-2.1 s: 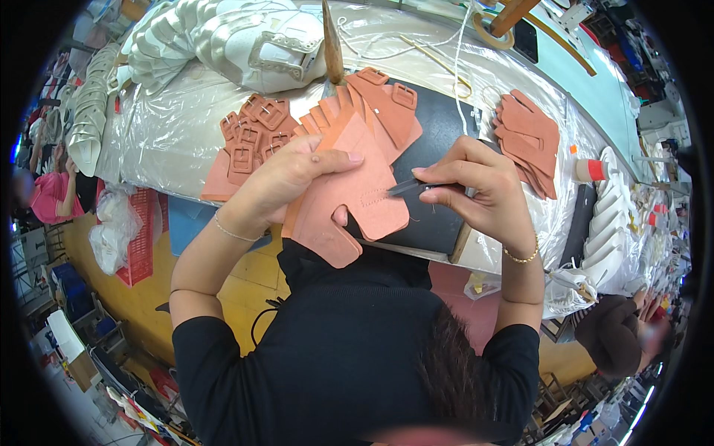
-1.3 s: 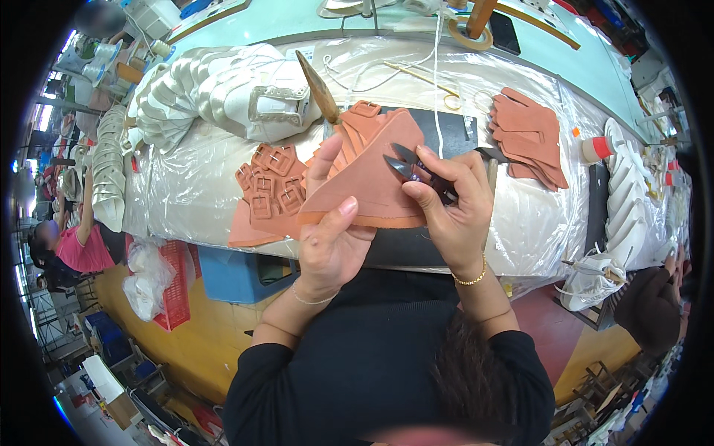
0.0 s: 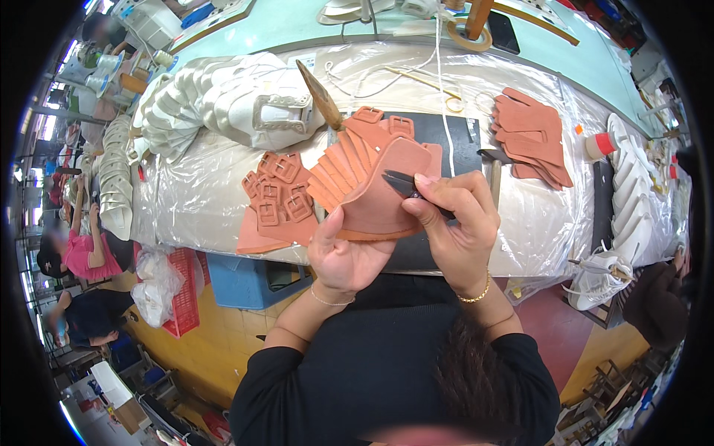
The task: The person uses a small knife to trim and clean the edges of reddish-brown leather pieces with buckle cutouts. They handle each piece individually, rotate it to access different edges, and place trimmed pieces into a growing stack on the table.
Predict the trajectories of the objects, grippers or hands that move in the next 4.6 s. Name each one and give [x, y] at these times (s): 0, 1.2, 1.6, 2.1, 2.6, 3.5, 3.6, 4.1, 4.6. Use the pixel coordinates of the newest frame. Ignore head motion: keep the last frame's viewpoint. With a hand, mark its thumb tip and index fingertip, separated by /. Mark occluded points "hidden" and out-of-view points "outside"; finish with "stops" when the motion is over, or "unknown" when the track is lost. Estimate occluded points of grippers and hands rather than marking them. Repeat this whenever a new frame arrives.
black and purple thread snips: [414, 190] [442, 179] [419, 199] [419, 195] [443, 199] [485, 180] [484, 180] [474, 187] [420, 145]
reddish-brown leather piece with buckles: hidden [367, 197] [348, 206] [351, 208] [352, 202] [358, 208] [357, 214] [294, 202] [280, 196]
reddish-brown leather piece with buckles: [377, 126] [377, 126] [377, 126] [377, 126] [377, 126] [377, 126] [377, 126] [377, 126] [389, 143]
right hand: [405, 203]/[418, 180] [417, 192]/[440, 157] [411, 209]/[427, 191] [416, 205]/[430, 190] [436, 209]/[450, 194] [478, 195]/[487, 182] [476, 195]/[484, 182] [441, 188]/[458, 168] [410, 148]/[420, 148]

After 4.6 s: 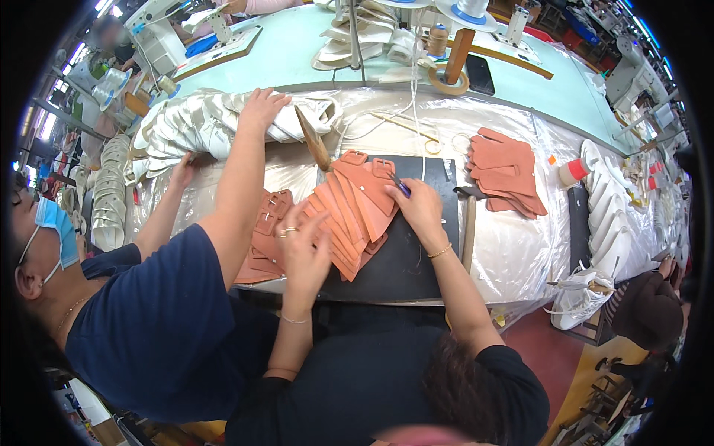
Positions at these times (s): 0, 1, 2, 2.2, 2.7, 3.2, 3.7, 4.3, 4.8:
black and purple thread snips: [400, 185] [407, 242] [403, 226] [399, 212] [375, 194] [369, 192] [408, 212] [415, 208] [425, 204]
reddish-brown leather piece with buckles: [371, 182] [369, 220] [366, 224] [366, 223] [361, 228] [361, 228] [362, 219] [363, 209] [357, 252]
left hand: [324, 233]/[328, 215] [371, 221]/[366, 214] [361, 192]/[354, 192] [363, 177]/[355, 175] [358, 178]/[352, 182] [361, 179]/[354, 184] [300, 190]/[310, 189] [340, 235]/[341, 205] [340, 233]/[345, 217]
right hand: [391, 188]/[401, 188] [402, 243]/[410, 233] [395, 229]/[404, 223] [392, 215]/[400, 209] [376, 199]/[382, 190] [374, 196]/[381, 193] [402, 219]/[403, 195] [402, 208]/[403, 200] [414, 213]/[423, 199]

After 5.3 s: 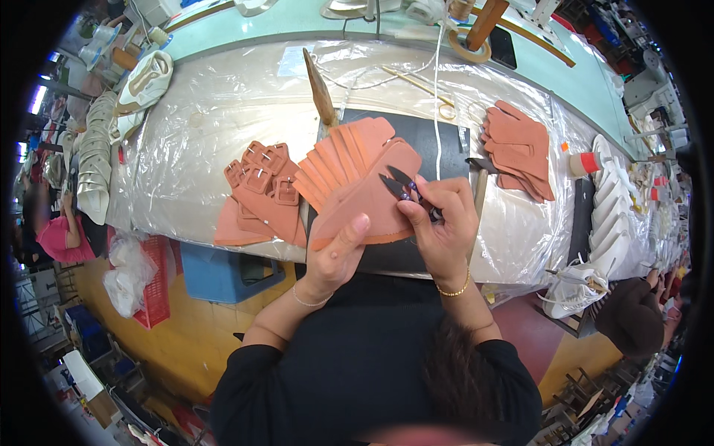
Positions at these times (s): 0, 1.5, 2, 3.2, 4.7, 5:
black and purple thread snips: [409, 192] [427, 194] [449, 183] [409, 207] [414, 203] [414, 202]
reddish-brown leather piece with buckles: [371, 201] [377, 201] [378, 195] [332, 192] stops
left hand: [361, 221]/[364, 178] [360, 221]/[364, 177] [333, 200]/[361, 165] [362, 214]/[356, 185] [368, 212]/[363, 185] [368, 213]/[364, 183]
right hand: [398, 202]/[416, 183] [411, 204]/[429, 185] [427, 197]/[442, 176] [391, 218]/[411, 204] [399, 212]/[415, 201] [401, 210]/[416, 202]

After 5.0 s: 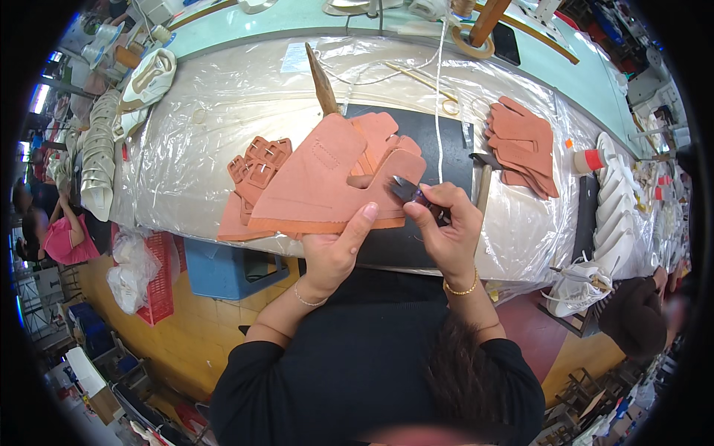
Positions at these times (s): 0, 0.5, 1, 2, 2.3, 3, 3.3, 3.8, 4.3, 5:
black and purple thread snips: [417, 196] [423, 196] [455, 188] [453, 206] [463, 187] [437, 182] [431, 163] [430, 173] [452, 205] [456, 197]
reddish-brown leather piece with buckles: [332, 185] [330, 184] [273, 186] stops
fanned stack of reddish-brown leather pieces: [377, 136] [377, 136] [377, 136] [384, 159] [394, 166] [383, 206] [389, 208] [374, 198] [395, 209] [395, 209]
reddish-brown leather piece with buckles: hidden hidden hidden hidden [390, 138] [362, 165] [365, 173] [379, 190] [361, 188] [366, 195]
left hand: [371, 206]/[367, 177] [371, 208]/[367, 179] [252, 189]/[242, 158] [338, 170]/[379, 147] [372, 157]/[380, 134] [349, 186]/[334, 163] [363, 207]/[344, 178] [366, 232]/[371, 235] [370, 194]/[371, 162] [375, 199]/[376, 171]
right hand: [404, 204]/[419, 196] [407, 201]/[420, 198] [439, 195]/[458, 184] [425, 202]/[441, 191] [439, 184]/[435, 174] [425, 173]/[426, 164] [409, 161]/[424, 146] [403, 184]/[410, 171] [428, 212]/[444, 180] [440, 203]/[456, 173]

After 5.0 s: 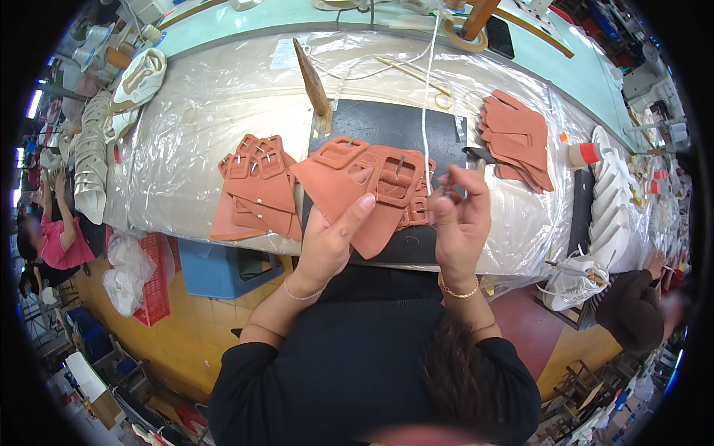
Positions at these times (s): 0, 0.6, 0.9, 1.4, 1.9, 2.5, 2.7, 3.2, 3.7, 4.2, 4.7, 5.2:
black and purple thread snips: [448, 193] [436, 194] [434, 197] [420, 189] [398, 186] [397, 186] [396, 186] [398, 187] [386, 182] [380, 177] [380, 176] [383, 155]
reddish-brown leather piece with buckles: [357, 192] [359, 178] [365, 179] [366, 178] [362, 168] [361, 167] [361, 166] [362, 179] [366, 174] [365, 172] [365, 170] [356, 184]
left hand: [366, 196]/[367, 167] [361, 183]/[355, 162] [372, 177]/[370, 163] [370, 176]/[366, 171] [379, 185]/[375, 186] [382, 186]/[377, 187] [383, 187]/[377, 187] [351, 174]/[342, 166] [366, 170]/[361, 171] [366, 165]/[363, 169] [364, 164]/[361, 170] [366, 129]/[355, 136]
right hand: [433, 199]/[449, 168] [425, 197]/[431, 179] [420, 200]/[429, 181] [416, 195]/[420, 181] [406, 196]/[408, 185] [406, 197]/[410, 189] [407, 195]/[411, 191] [405, 195]/[408, 187] [396, 192]/[399, 182] [388, 188]/[390, 177] [387, 186]/[391, 178] [387, 163]/[390, 153]

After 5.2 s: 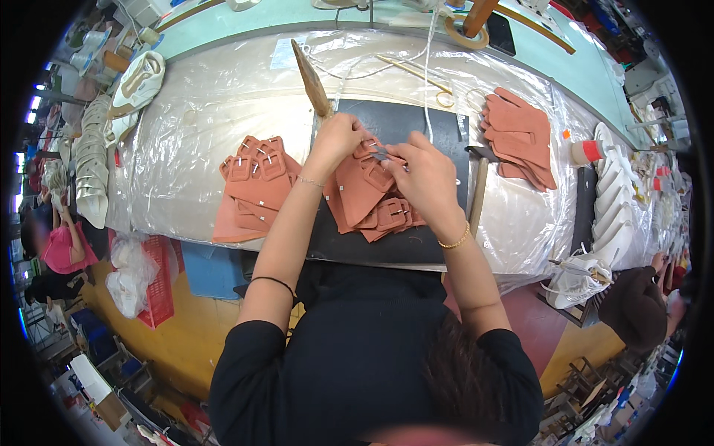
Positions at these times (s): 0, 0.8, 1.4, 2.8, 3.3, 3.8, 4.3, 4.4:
black and purple thread snips: [385, 155] [368, 139] [369, 139] [420, 195] [421, 190] [413, 198] [430, 208] [422, 208]
reddish-brown leather piece with buckles: [358, 184] [362, 180] [362, 179] [364, 186] [360, 196] [349, 202] stops
left hand: [368, 128]/[356, 135] [358, 127]/[356, 132] [347, 126]/[348, 126] [343, 198]/[335, 181] [336, 197]/[329, 176] [335, 193]/[329, 182] [321, 182]/[320, 170] [325, 186]/[322, 176]
right hand: [389, 163]/[392, 153] [379, 147]/[382, 144] [380, 143]/[384, 138] [405, 205]/[423, 177] [422, 203]/[434, 181] [425, 211]/[428, 189] [419, 219]/[431, 190] [414, 222]/[426, 194]

